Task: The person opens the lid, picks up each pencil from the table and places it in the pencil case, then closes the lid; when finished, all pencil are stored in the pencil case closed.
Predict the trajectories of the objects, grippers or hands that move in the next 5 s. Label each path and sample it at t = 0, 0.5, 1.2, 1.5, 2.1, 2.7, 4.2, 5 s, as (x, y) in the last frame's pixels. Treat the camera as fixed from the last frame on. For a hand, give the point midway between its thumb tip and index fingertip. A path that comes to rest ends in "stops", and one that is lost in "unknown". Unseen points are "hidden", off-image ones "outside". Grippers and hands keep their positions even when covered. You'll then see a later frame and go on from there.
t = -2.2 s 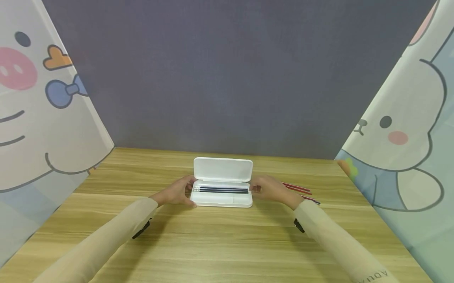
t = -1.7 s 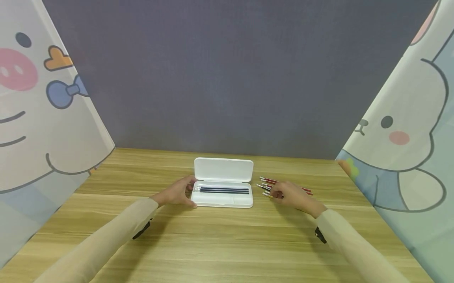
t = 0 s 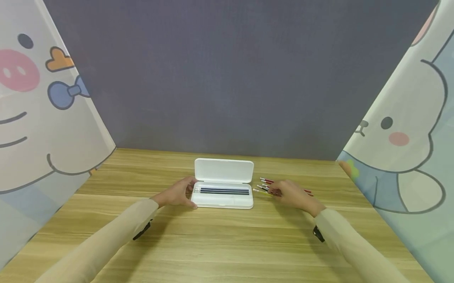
yellow pencil: (279, 197) (256, 191) (231, 189) (225, 189) stops
right hand: (274, 199) (245, 194) (219, 190) (214, 189) (212, 190) (214, 190) (269, 200) (284, 203)

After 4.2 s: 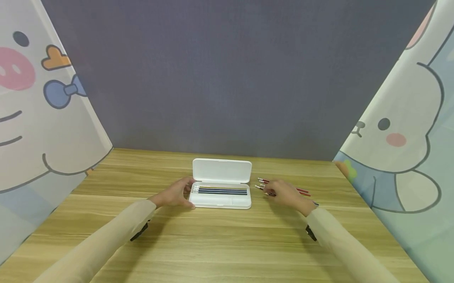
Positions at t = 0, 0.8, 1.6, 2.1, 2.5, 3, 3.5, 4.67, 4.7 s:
dark blue pencil: hidden (291, 203) (290, 203) (280, 196) (263, 192) (243, 190) (230, 190) (221, 190) (221, 190)
right hand: (267, 200) (282, 203) (282, 204) (273, 198) (255, 195) (236, 194) (220, 191) (210, 193) (210, 193)

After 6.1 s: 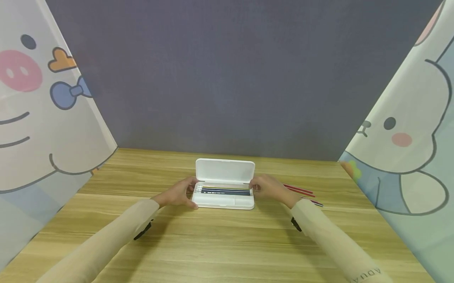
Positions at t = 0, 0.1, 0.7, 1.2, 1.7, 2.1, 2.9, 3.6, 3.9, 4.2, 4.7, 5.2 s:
black pencil: (285, 198) (285, 198) (285, 198) (284, 197) (284, 198) (284, 198) (271, 190) (253, 190) (240, 190) (232, 189) (225, 189) (224, 188)
right hand: (254, 194) (258, 195) (277, 200) (281, 200) (282, 200) (282, 200) (273, 195) (248, 193) (237, 193) (227, 193) (220, 191) (217, 193)

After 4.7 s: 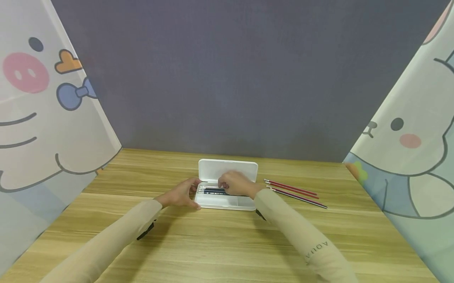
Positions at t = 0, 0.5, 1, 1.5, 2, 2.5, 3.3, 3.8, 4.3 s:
right hand: (223, 191) (220, 194) (223, 193) (237, 191) (259, 193) (275, 196) (288, 198) stops

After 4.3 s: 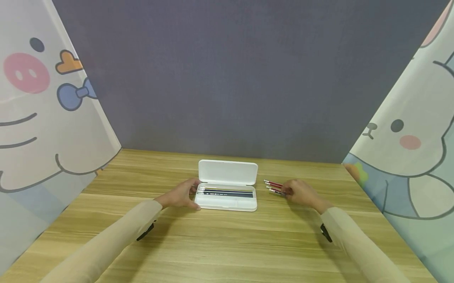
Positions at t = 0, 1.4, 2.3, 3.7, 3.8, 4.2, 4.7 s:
purple pencil: (297, 198) (250, 192) (227, 189) stops
right hand: (287, 197) (241, 195) (218, 191) (218, 191) (220, 191) (233, 192) (255, 193)

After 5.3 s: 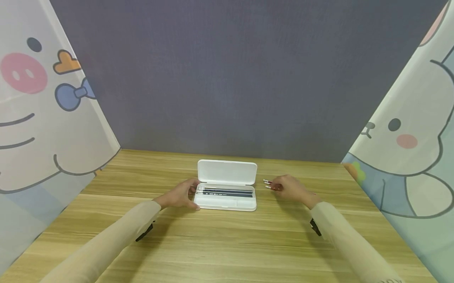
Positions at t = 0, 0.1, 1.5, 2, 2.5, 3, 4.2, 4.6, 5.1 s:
red pencil: (293, 196) (293, 196) (292, 195) (287, 193) (273, 193) (256, 193) (227, 193) stops
right hand: (275, 194) (278, 194) (287, 195) (280, 195) (267, 195) (251, 195) (218, 195) stops

